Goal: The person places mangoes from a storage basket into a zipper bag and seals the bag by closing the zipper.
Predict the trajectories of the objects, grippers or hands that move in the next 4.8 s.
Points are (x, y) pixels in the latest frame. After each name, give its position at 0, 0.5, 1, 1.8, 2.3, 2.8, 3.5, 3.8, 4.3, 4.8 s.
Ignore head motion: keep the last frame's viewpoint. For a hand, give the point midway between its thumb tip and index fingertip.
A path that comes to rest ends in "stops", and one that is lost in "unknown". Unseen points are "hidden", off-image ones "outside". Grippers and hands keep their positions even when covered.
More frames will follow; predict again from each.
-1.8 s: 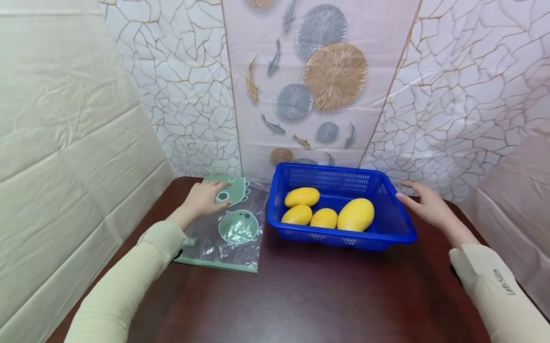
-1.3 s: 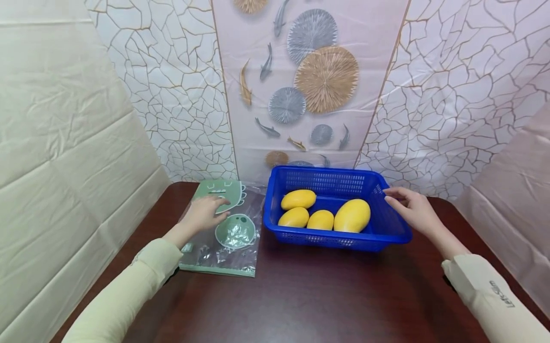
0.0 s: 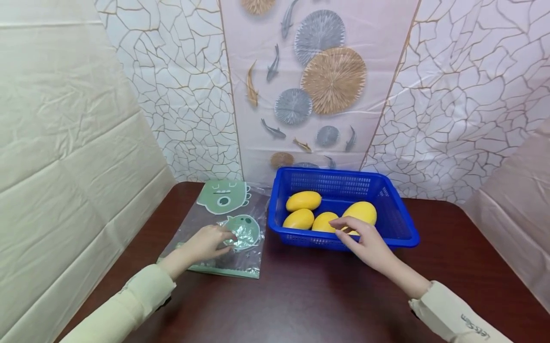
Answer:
left hand: (240, 243) (227, 258) (219, 265) (215, 264) (217, 256) (225, 254) (229, 254) (229, 250) (230, 234) (236, 219)
right hand: (337, 227) (309, 246) (295, 264) (283, 270) (274, 279) (259, 278) (251, 271) stops

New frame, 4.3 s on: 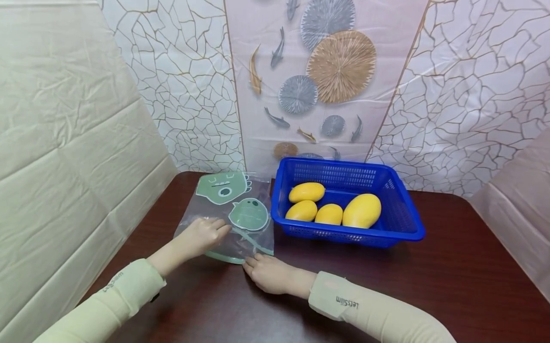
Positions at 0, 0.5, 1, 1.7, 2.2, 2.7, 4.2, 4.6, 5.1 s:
left hand: (232, 227) (239, 212) (236, 222) (231, 247) (230, 255) (237, 249) (269, 221) (280, 207) (294, 194)
right hand: (253, 268) (251, 267) (246, 270) (251, 273) (261, 271) (272, 263) (300, 239) (310, 235) (314, 229)

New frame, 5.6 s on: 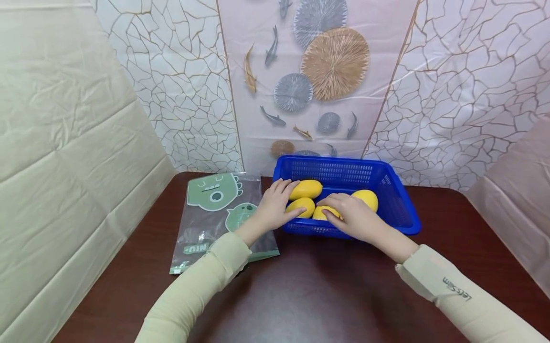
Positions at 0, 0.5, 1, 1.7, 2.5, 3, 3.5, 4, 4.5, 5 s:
left hand: (307, 194) (310, 193) (313, 197) (312, 200) (311, 202) stops
right hand: (324, 208) (340, 198) (345, 196) (359, 197) (362, 197) (363, 198) (366, 199) (366, 198) (365, 203) (363, 203)

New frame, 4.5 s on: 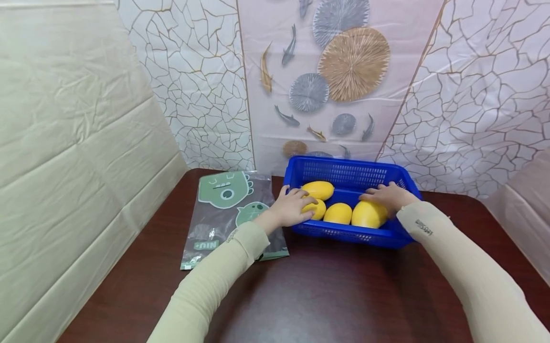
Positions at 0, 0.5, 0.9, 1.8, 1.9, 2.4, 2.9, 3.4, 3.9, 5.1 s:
large yellow mango: (370, 213) (370, 214) (369, 214) (371, 200) (372, 199) (374, 191) (374, 186) (376, 181) (371, 182) (368, 188)
left hand: (321, 207) (321, 207) (321, 207) (321, 207) (321, 207) (321, 207) (321, 207) (321, 206) (318, 210) (307, 226)
right hand: (378, 207) (376, 207) (376, 210) (383, 195) (384, 194) (388, 188) (386, 183) (385, 182) (381, 184) (379, 190)

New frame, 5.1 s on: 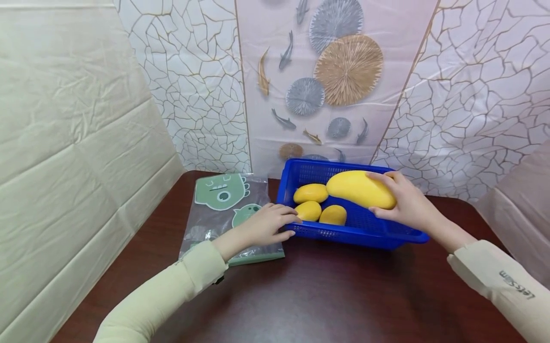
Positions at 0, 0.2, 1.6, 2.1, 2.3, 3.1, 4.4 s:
large yellow mango: (362, 190) (360, 192) (338, 213) (329, 220) (323, 228) (306, 251) (300, 263)
left hand: (303, 227) (300, 228) (251, 247) (240, 256) (237, 256) (232, 259) (227, 257)
right hand: (373, 191) (371, 194) (353, 217) (344, 225) (337, 232) (319, 253) (312, 265)

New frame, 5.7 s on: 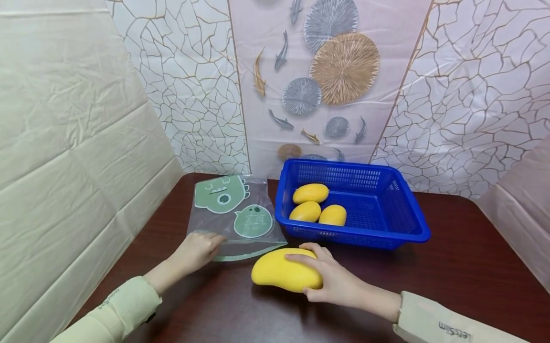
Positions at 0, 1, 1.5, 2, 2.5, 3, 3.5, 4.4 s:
large yellow mango: (288, 270) (265, 259) (257, 260) (248, 264) (243, 260) (242, 255) (239, 252) (235, 246)
right hand: (299, 272) (269, 264) (267, 271) (263, 272) (249, 272) (245, 269) (245, 271) (241, 262)

